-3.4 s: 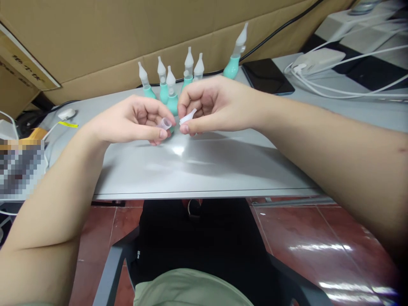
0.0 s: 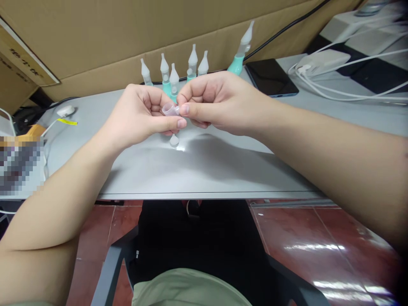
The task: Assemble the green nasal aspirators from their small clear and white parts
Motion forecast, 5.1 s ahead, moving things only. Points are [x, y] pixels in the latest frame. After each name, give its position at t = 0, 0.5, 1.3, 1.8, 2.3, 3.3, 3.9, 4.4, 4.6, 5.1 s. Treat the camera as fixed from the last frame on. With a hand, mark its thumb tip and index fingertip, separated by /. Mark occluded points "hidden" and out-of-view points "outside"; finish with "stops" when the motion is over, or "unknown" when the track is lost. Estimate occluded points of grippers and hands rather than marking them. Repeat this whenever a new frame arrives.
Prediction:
tiny clear valve cap: [177, 110] [176, 108] [180, 110] [178, 111] [179, 112] [182, 119] [177, 112] [178, 108] [178, 106] [179, 103]
left hand: [202, 127]/[173, 118] [200, 122]/[172, 116] [203, 132]/[178, 121] [203, 134]/[177, 120] [205, 135]/[176, 122] [200, 141]/[175, 128] [192, 131]/[176, 120] [193, 127]/[175, 116] [189, 124]/[174, 115] [185, 122]/[172, 111]
right hand: [166, 121]/[182, 114] [169, 112]/[182, 111] [173, 114]/[184, 115] [168, 119]/[183, 112] [170, 121]/[185, 116] [181, 119]/[188, 120] [166, 120]/[181, 114] [170, 111]/[181, 109] [167, 109]/[182, 107] [165, 106]/[183, 106]

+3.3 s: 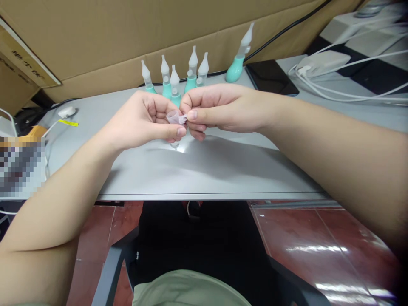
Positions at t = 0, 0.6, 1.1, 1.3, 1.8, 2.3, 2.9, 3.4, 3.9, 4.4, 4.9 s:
clear plastic connector tube: [175, 118] [171, 113] [172, 110] [170, 108] [169, 107] [165, 112] [161, 137] [163, 141] [165, 143] stops
white nozzle tip: [174, 144] [174, 144] [174, 144] [174, 144] [174, 144] [174, 144] [174, 144] [174, 144] [178, 139] [185, 108] [170, 100]
tiny clear valve cap: [182, 120] [178, 113] [179, 109] [178, 107] [179, 104] hidden hidden [169, 156] stops
left hand: [200, 142]/[176, 129] [192, 131]/[176, 121] [194, 128]/[176, 117] [189, 125]/[174, 116] [186, 123]/[173, 112] [181, 135]/[172, 119] [159, 146]/[162, 147] [161, 147]/[165, 147] [167, 156]/[167, 143] [183, 129]/[191, 107] [184, 107]/[182, 102]
right hand: [182, 120]/[189, 121] [167, 121]/[181, 115] [171, 112]/[182, 110] [168, 110]/[183, 108] [165, 107]/[184, 107] [184, 144]/[188, 140] [171, 151]/[170, 158] [181, 133]/[170, 138] [178, 136]/[179, 139] [167, 112]/[187, 112] [167, 110]/[182, 99]

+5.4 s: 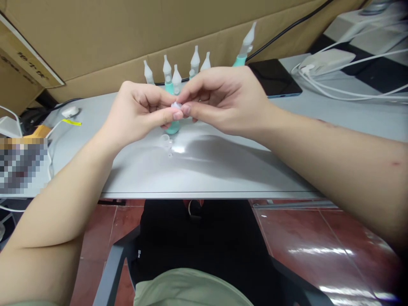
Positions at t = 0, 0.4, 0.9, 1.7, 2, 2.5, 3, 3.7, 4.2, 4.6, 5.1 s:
white nozzle tip: [177, 107] [178, 109] [180, 114] [181, 115] [182, 115] [179, 108] [181, 110] [180, 107] [178, 103] [182, 106] [180, 110]
left hand: [200, 108]/[181, 114] [199, 111]/[180, 117] [197, 124]/[181, 117] [199, 129]/[181, 119] [198, 128]/[181, 119] [193, 115]/[177, 114] [200, 119]/[181, 116] [197, 120]/[182, 113] [196, 109]/[177, 115] [199, 115]/[188, 107] [196, 117]/[180, 118]
right hand: [172, 110]/[180, 111] [172, 115]/[181, 112] [174, 127]/[185, 117] [175, 129]/[188, 116] [174, 127]/[188, 115] [169, 127]/[184, 105] [173, 128]/[188, 110] [174, 126]/[191, 110] [169, 115]/[185, 105] [173, 115]/[186, 109] [172, 127]/[187, 109]

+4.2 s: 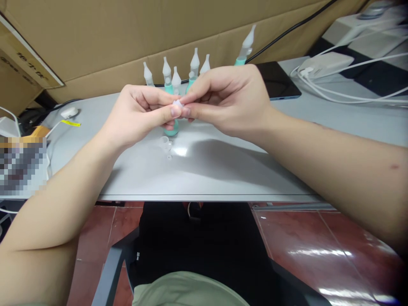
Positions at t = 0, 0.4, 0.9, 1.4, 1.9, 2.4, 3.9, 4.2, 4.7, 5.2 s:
white nozzle tip: [178, 105] [181, 109] [180, 113] [179, 114] [175, 115] [163, 166] stops
small translucent valve insert: hidden hidden hidden hidden [186, 111] [180, 155] [175, 163] stops
green aspirator bulb: hidden hidden hidden hidden hidden [177, 107] [177, 107] [176, 106] [185, 100] [183, 106]
clear plastic connector tube: [177, 91] [177, 91] [177, 91] [177, 91] [177, 91] [177, 91] [177, 91] [172, 90] [184, 81] [196, 74]
white nozzle tip: [176, 78] [176, 78] [176, 78] [176, 78] [176, 78] [176, 78] [176, 78] [170, 77] [183, 62] [204, 44]
left hand: [196, 112]/[177, 117] [199, 119]/[188, 109] [196, 120]/[179, 121] [198, 122]/[185, 121] [189, 119]/[180, 117] [159, 170]/[160, 175] [182, 120]/[153, 128] [162, 64]/[144, 91] [161, 92]/[155, 78] [179, 117]/[177, 80]
right hand: [168, 118]/[184, 108] [172, 118]/[185, 111] [171, 130]/[187, 112] [172, 132]/[192, 118] [182, 119]/[187, 115] [188, 152]/[182, 158] [181, 102]/[161, 101] [180, 108]/[161, 101] [182, 105]/[171, 104] [174, 111]/[195, 65]

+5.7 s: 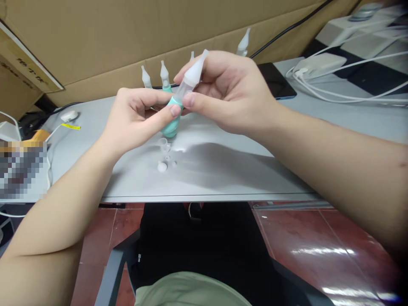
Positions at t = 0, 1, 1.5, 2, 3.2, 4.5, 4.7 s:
green aspirator bulb: [171, 113] [169, 120] [169, 123] [172, 125] [196, 124] [200, 126] [200, 126]
clear plastic connector tube: [183, 93] [186, 106] [188, 108] [193, 109] hidden hidden hidden
white nozzle tip: [195, 71] [205, 86] [206, 88] [212, 83] [220, 104] [210, 109] [206, 107]
left hand: [192, 119]/[181, 111] [193, 136]/[183, 126] [194, 138]/[183, 131] [195, 136]/[183, 128] [181, 130]/[179, 103] [195, 145]/[196, 105] [196, 141]/[195, 99]
right hand: [175, 103]/[186, 97] [172, 79]/[185, 103] [173, 89]/[189, 107] [179, 80]/[187, 106] [207, 116]/[206, 118] [184, 129]/[201, 101] [182, 129]/[202, 96]

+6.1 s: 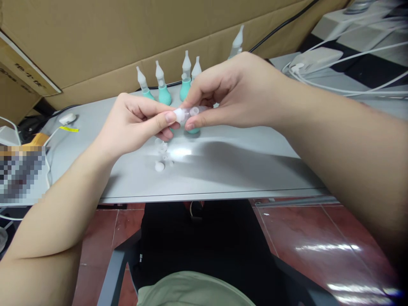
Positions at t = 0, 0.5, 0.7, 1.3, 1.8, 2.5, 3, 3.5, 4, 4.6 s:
clear plastic connector tube: [194, 114] [191, 89] [189, 90] [183, 100] [180, 99] [173, 104] [178, 113] [180, 117] stops
white nozzle tip: [178, 116] [186, 143] [192, 153] [199, 161] stops
left hand: [183, 118]/[178, 119] [195, 155]/[187, 143] [188, 153]/[196, 157] [192, 155]/[202, 157] [184, 99]/[171, 94] [182, 104]/[176, 103] [182, 115]/[174, 112] [192, 119]/[180, 117] [185, 111]/[175, 113] [185, 123]/[178, 115]
right hand: [186, 125]/[186, 119] [182, 108]/[188, 97] [183, 111]/[184, 98] [175, 120]/[176, 106] [169, 121]/[189, 95] [169, 110]/[183, 103] [175, 122]/[185, 113] [184, 121]/[187, 117] [180, 114]/[187, 111] [178, 109]/[187, 112]

